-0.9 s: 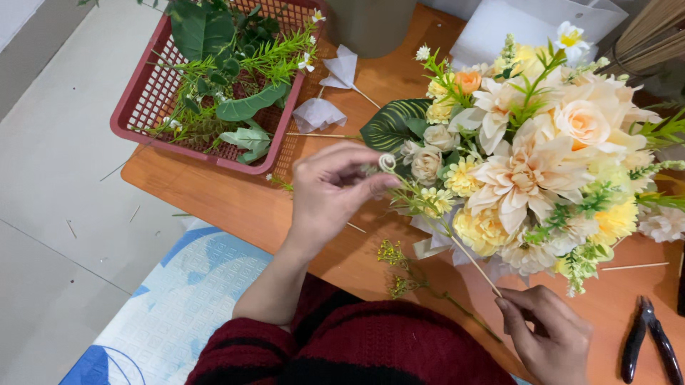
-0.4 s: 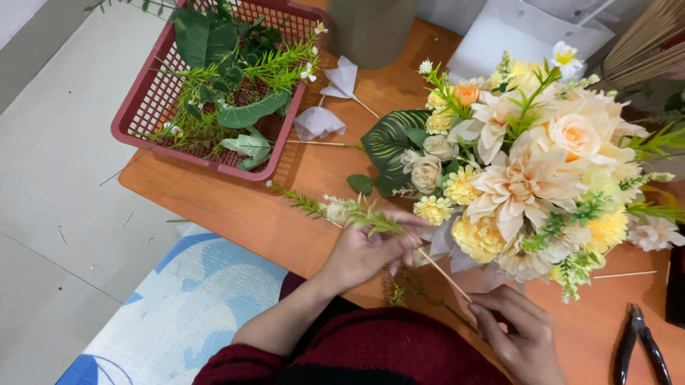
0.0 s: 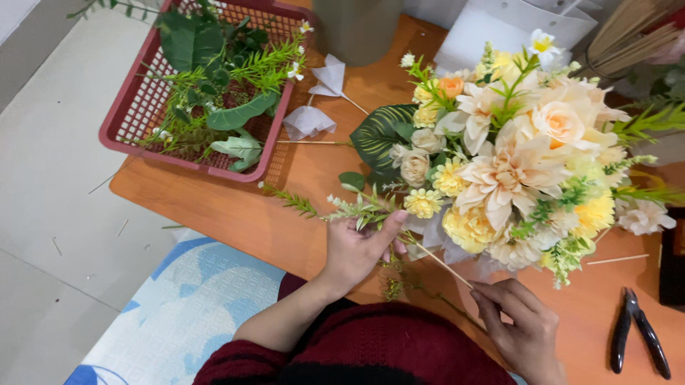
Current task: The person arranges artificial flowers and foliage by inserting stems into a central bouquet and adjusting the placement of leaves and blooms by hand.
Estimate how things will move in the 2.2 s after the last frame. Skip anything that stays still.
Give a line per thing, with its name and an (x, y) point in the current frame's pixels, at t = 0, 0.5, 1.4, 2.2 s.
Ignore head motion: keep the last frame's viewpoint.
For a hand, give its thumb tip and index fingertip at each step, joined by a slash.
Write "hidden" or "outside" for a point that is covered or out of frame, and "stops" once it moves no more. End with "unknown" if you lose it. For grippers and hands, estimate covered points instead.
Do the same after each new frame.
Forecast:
green sprig with white buds on a wooden stick: (402, 234) (409, 234) (416, 248) (411, 247)
left hand: (405, 214)/(406, 224) (412, 211)/(404, 244) (430, 263)/(421, 256) (409, 251)/(410, 218)
right hand: (478, 294)/(472, 288) (480, 288)/(479, 287) (474, 313)/(469, 315) (484, 302)/(479, 295)

